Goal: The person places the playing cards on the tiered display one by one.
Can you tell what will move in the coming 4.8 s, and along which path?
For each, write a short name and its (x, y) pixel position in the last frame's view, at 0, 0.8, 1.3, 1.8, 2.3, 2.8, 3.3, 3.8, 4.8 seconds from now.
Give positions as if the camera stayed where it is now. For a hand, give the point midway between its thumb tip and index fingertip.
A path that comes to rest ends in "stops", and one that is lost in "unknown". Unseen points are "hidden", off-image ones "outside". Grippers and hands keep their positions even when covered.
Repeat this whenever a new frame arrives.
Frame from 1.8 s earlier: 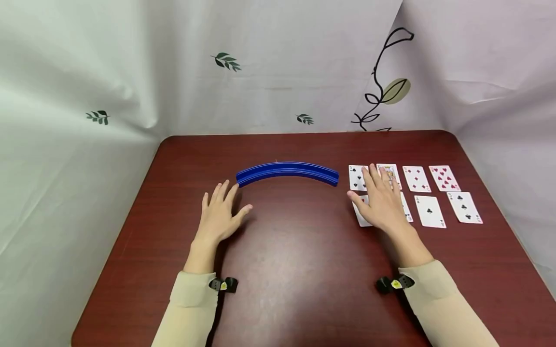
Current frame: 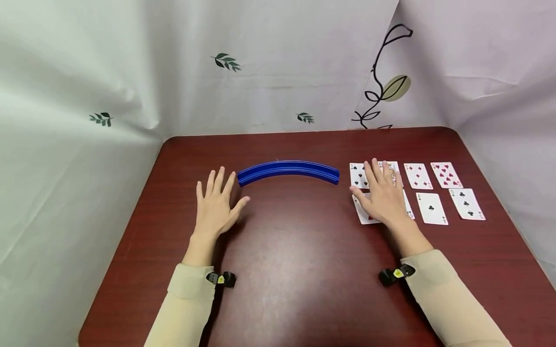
left hand: (236, 185) (239, 186) (235, 182) (236, 179) (237, 177) (241, 175) (246, 175) stops
right hand: (357, 175) (367, 174) (389, 164) (412, 162) (434, 162) (443, 166) stops

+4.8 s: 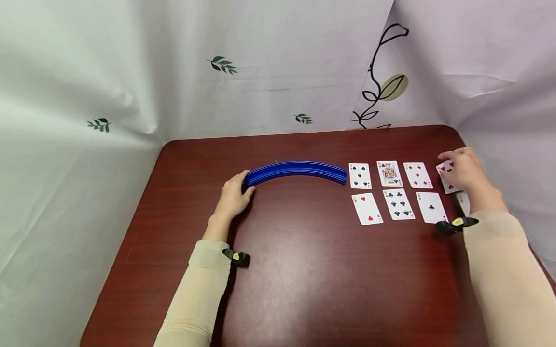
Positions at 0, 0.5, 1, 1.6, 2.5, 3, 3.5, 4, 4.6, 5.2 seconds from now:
red hearts playing card with many pips: (451, 175) (449, 156) (426, 153) (401, 150) (371, 149) (358, 149) (347, 149) (338, 149) (326, 149) (312, 151)
three of clubs playing card: (467, 203) (469, 220) (472, 222) (476, 225) stops
right hand: (445, 165) (455, 148) (432, 143) (411, 142) (380, 142) (367, 142) (356, 142) (345, 141) (332, 141) (318, 143)

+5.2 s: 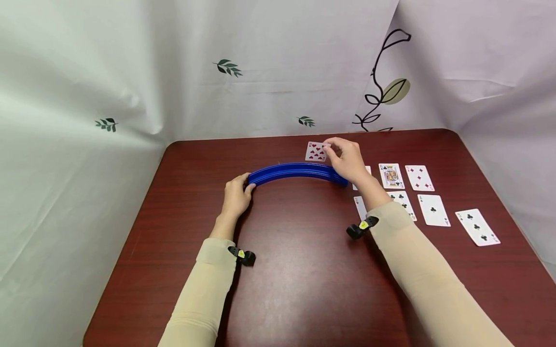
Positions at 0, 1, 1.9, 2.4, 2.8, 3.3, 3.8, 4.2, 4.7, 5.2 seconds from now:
red hearts playing card with many pips: (316, 152) (298, 156) (284, 160) (275, 162) (269, 164) (262, 165) (259, 167) stops
right hand: (321, 145) (301, 148) (284, 152) (277, 155) (269, 157) (262, 158) (259, 159) (260, 154) (277, 163) (294, 169)

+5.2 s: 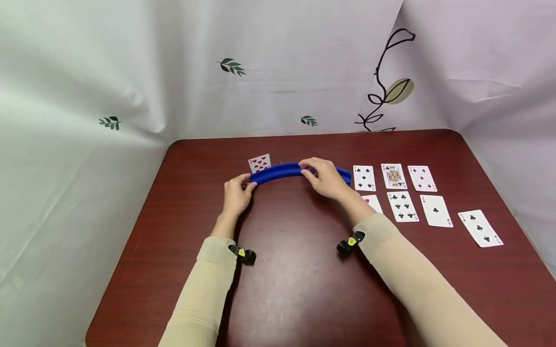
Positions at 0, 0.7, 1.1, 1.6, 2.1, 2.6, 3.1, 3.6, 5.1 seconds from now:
right hand: (297, 168) (327, 172) (340, 173) (354, 172) (370, 173) (391, 174) (416, 177) (442, 183) (479, 218)

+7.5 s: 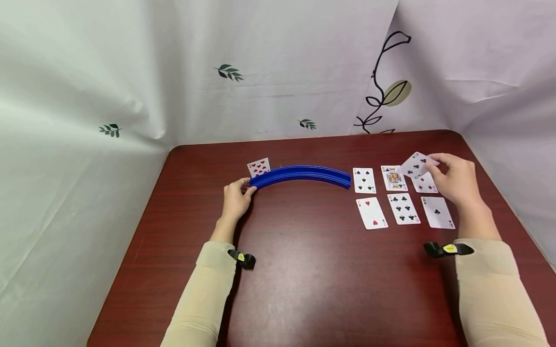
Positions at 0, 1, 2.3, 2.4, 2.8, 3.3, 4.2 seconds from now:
three of clubs playing card: (417, 165) (372, 159) (336, 160) (334, 160) (329, 161) (314, 160) (295, 160)
right hand: (431, 160) (381, 150) (338, 151) (337, 151) (330, 151) (314, 151) (294, 150)

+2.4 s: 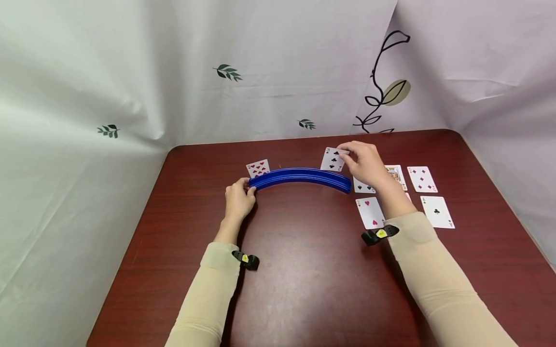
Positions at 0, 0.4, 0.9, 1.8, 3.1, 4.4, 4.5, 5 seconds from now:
three of clubs playing card: (334, 160) (328, 161) (313, 160) (294, 160) (282, 163) (265, 179) stops
right hand: (336, 151) (329, 151) (313, 151) (293, 150) (280, 155) (263, 172) stops

